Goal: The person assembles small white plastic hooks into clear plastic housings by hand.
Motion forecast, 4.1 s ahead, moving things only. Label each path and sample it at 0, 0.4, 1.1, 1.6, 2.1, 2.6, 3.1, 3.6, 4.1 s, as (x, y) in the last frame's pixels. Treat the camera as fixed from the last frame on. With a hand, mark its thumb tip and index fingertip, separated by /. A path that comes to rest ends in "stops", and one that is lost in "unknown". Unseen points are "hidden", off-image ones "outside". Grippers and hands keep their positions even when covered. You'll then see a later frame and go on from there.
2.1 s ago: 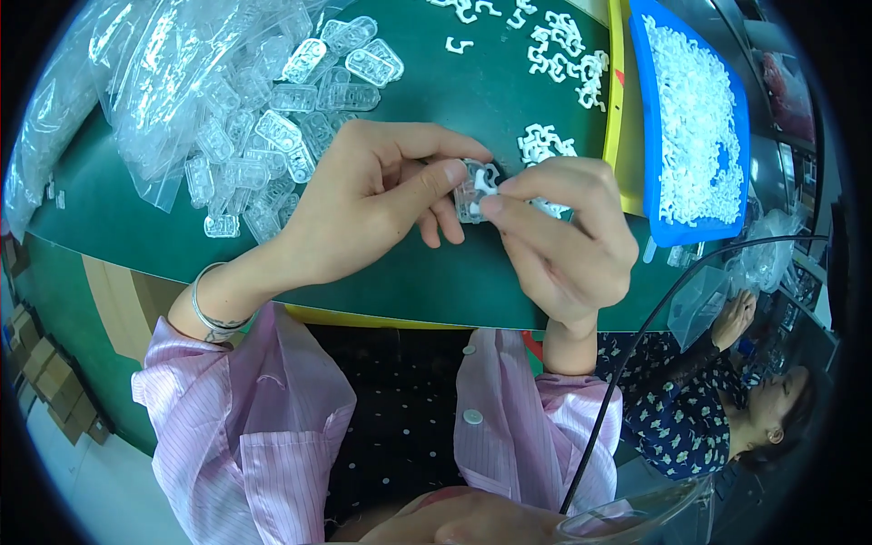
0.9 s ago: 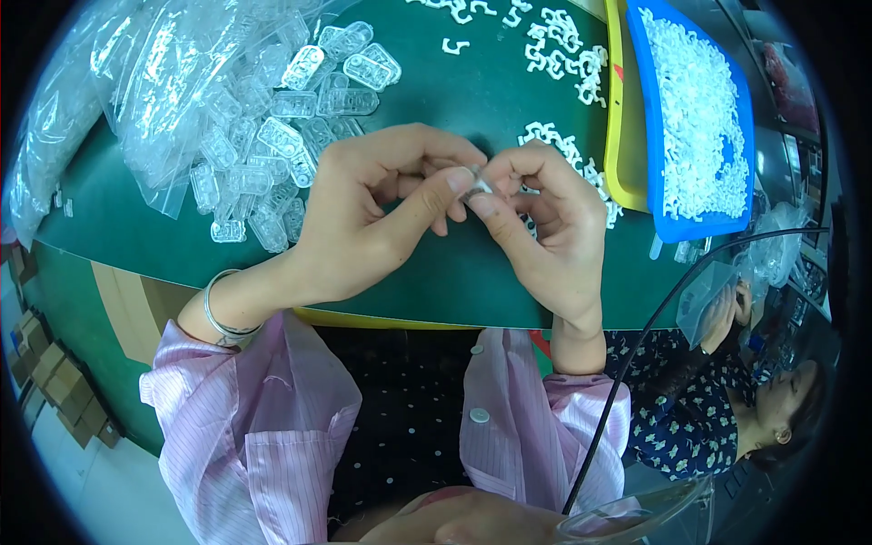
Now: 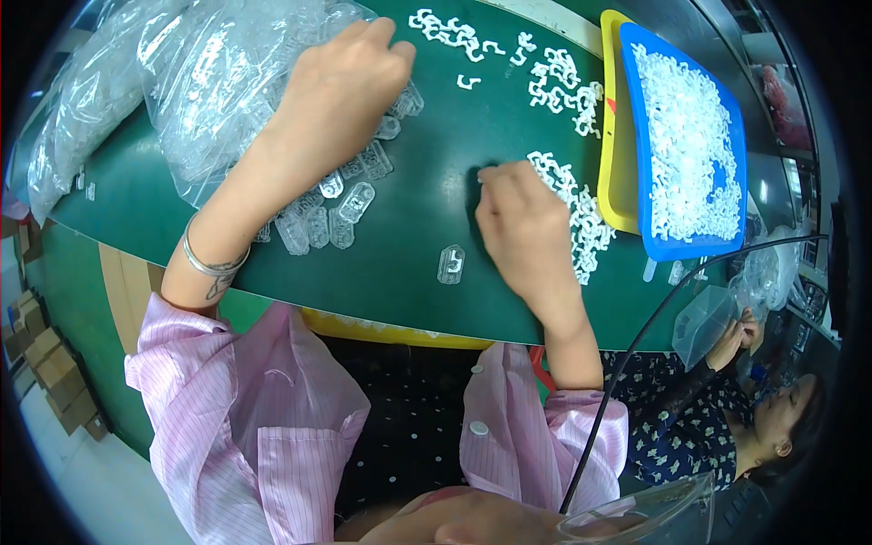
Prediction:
clear plastic housing: hidden (481, 193) (481, 196) (494, 206) (488, 216) (425, 289) stops
clear plastic housing: hidden hidden hidden hidden hidden hidden hidden (444, 176) (479, 200)
white plastic hook: hidden (523, 198) (475, 197) hidden hidden hidden (428, 287) stops
white plastic hook: hidden hidden hidden hidden hidden (422, 216) (443, 212) (493, 212) (478, 204)
left hand: (369, 69)/(398, 50) (463, 183)/(483, 164) (461, 202)/(479, 182) (473, 207)/(490, 192) (473, 203)/(490, 186) (412, 293)/(420, 280) (379, 167)/(375, 148) (429, 173)/(448, 145) (470, 199)/(490, 186)
right hand: (494, 192)/(490, 181) (530, 200)/(521, 183) (493, 207)/(494, 198) (492, 209)/(499, 197) (485, 210)/(490, 207) (448, 225)/(442, 202) (453, 218)/(457, 213) (496, 220)/(497, 202) (488, 210)/(499, 206)

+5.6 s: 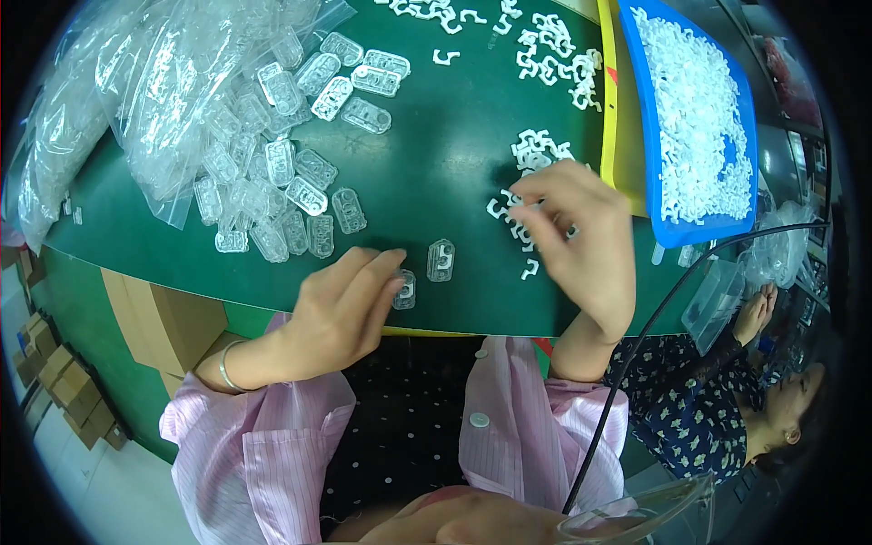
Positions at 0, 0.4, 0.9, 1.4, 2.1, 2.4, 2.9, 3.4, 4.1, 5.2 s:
clear plastic housing: hidden hidden (440, 186) (470, 191) (464, 208) (436, 251) (420, 246) stops
clear plastic housing: hidden hidden hidden hidden hidden hidden hidden (394, 69) (466, 170) (469, 190)
white plastic hook: hidden hidden (514, 199) (469, 211) (462, 208) (447, 221) (420, 244) stops
white plastic hook: hidden hidden hidden hidden hidden hidden (527, 140) (554, 143) (499, 190) (466, 194)
left hand: (394, 281)/(399, 253) (354, 167)/(368, 115) (415, 189)/(448, 153) (444, 195)/(468, 177) (463, 227)/(472, 197) (441, 276)/(438, 260) (354, 103)/(364, 86) (387, 92)/(404, 48) (450, 181)/(473, 143) (457, 202)/(482, 168)
right hand: (521, 205)/(523, 188) (502, 214)/(499, 202) (524, 203)/(512, 174) (482, 223)/(487, 215) (468, 219)/(481, 214) (539, 172)/(539, 156) (535, 149)/(537, 138) (566, 146)/(560, 131) (508, 193)/(508, 169) (479, 203)/(490, 194)

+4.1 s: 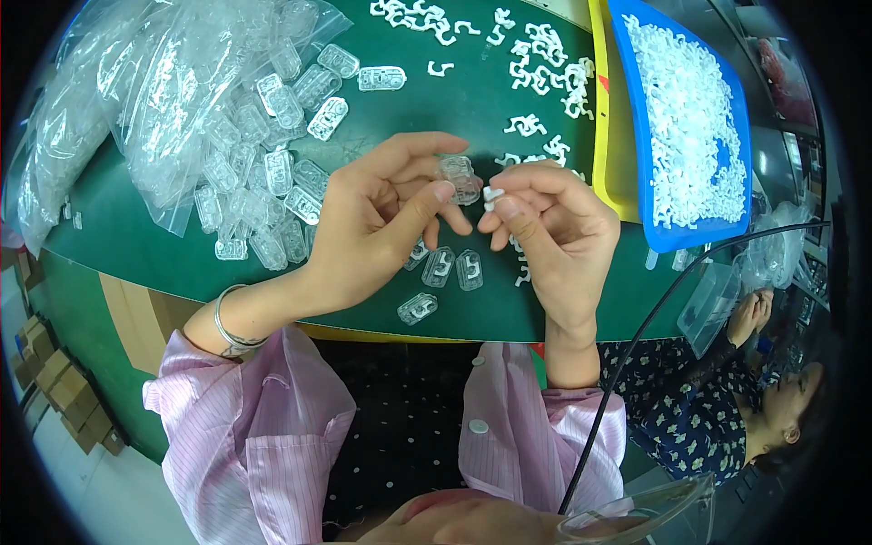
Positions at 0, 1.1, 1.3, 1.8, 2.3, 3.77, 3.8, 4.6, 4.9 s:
clear plastic housing: (459, 178) (462, 199) (461, 200) (455, 213) (481, 241) stops
clear plastic housing: (381, 78) (381, 78) (381, 78) (381, 78) (381, 78) (469, 204) (469, 198) (465, 213) (463, 180)
white plastic hook: (492, 198) (460, 203) (465, 205) (455, 211) (485, 236) stops
white plastic hook: hidden hidden hidden hidden (515, 127) (468, 204) (464, 208) (359, 330) hidden
left hand: (444, 189)/(466, 152) (451, 210)/(475, 177) (455, 205)/(473, 181) (466, 225)/(467, 199) (433, 170)/(460, 137) (465, 199)/(476, 184) (465, 198)/(476, 181) (458, 198)/(471, 188) (456, 160)/(466, 150)
right hand: (501, 201)/(500, 178) (472, 211)/(483, 202) (475, 210)/(483, 198) (476, 213)/(475, 210) (532, 139)/(523, 118) (477, 212)/(486, 198) (476, 211)/(485, 193) (486, 199)/(482, 199) (499, 213)/(501, 205)

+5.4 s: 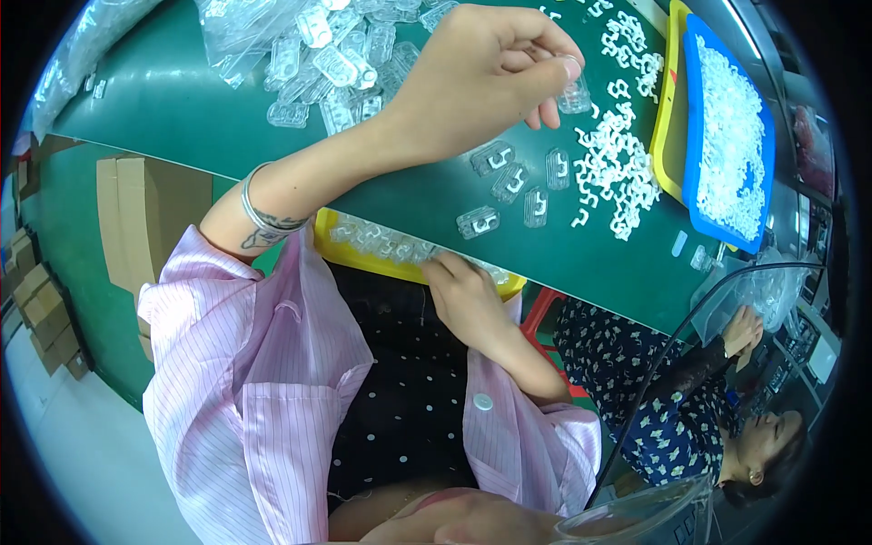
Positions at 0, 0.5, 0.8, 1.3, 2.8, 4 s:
clear plastic housing: (572, 90) (524, 121) (532, 100) (515, 93) (550, 114) (549, 124)
white plastic hook: hidden hidden hidden hidden (617, 131) (546, 123)
left hand: (571, 72)/(578, 68) (521, 104)/(536, 90) (524, 80)/(544, 74) (510, 73)/(528, 65) (542, 89)/(558, 92) (553, 131)/(567, 118)
right hand: (433, 282)/(426, 268) (398, 238)/(393, 224) (404, 233)/(399, 222) (400, 234)/(397, 220) (637, 138)/(624, 113) (562, 132)/(571, 128)

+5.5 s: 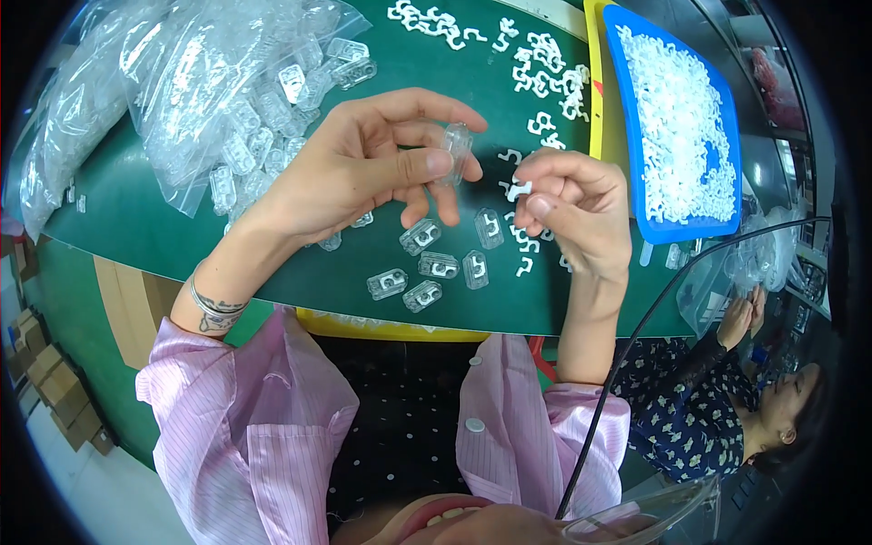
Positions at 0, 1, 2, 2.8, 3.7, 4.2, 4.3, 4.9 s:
clear plastic housing: (454, 153) (474, 185) (471, 181) (461, 190) (458, 239) stops
white plastic hook: (518, 189) (483, 186) (473, 181) (462, 193) (462, 238) stops
white plastic hook: hidden hidden hidden hidden hidden (546, 148) (536, 151) (529, 180)
left hand: (449, 159)/(476, 127) (460, 186)/(477, 160) (466, 182)/(477, 167) (465, 177)/(472, 177) (351, 209)/(361, 175) (363, 160)/(384, 130) (414, 180)/(443, 147) (448, 202)/(455, 173)
right hand: (524, 196)/(513, 168) (487, 200)/(494, 188) (480, 189)/(490, 178) (466, 197)/(483, 194) (557, 136)/(549, 132) (543, 157)/(555, 157) (530, 158)/(534, 142) (548, 177)/(540, 168)

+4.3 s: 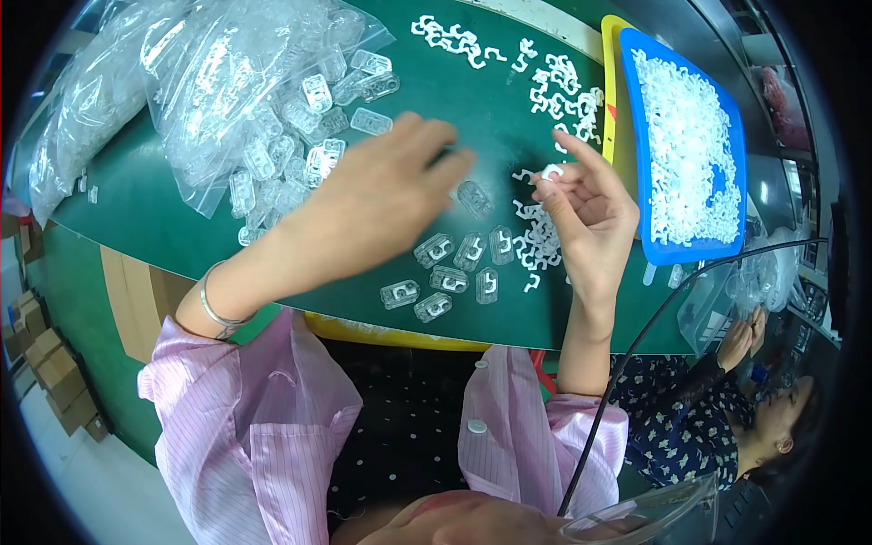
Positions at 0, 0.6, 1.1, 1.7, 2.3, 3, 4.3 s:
clear plastic housing: (474, 198) (477, 197) (488, 193) (484, 211) (468, 265) (479, 269) (479, 269)
clear plastic housing: (371, 123) (371, 123) (371, 123) (371, 123) (371, 123) hidden (488, 201)
white plastic hook: (550, 172) (543, 200) (493, 203) (489, 212) (468, 263) (483, 269) (483, 269)
left hand: (433, 193)/(463, 163) (464, 217)/(473, 189) (474, 189)/(492, 178) (474, 207)/(497, 194) (466, 271)/(476, 261) (389, 152)/(419, 120) (471, 213)/(500, 182)
right hand: (545, 178)/(550, 163) (562, 199)/(555, 189) (501, 211)/(501, 195) (501, 215)/(510, 214) (521, 223)/(523, 222) (572, 146)/(570, 137) (491, 214)/(502, 206)

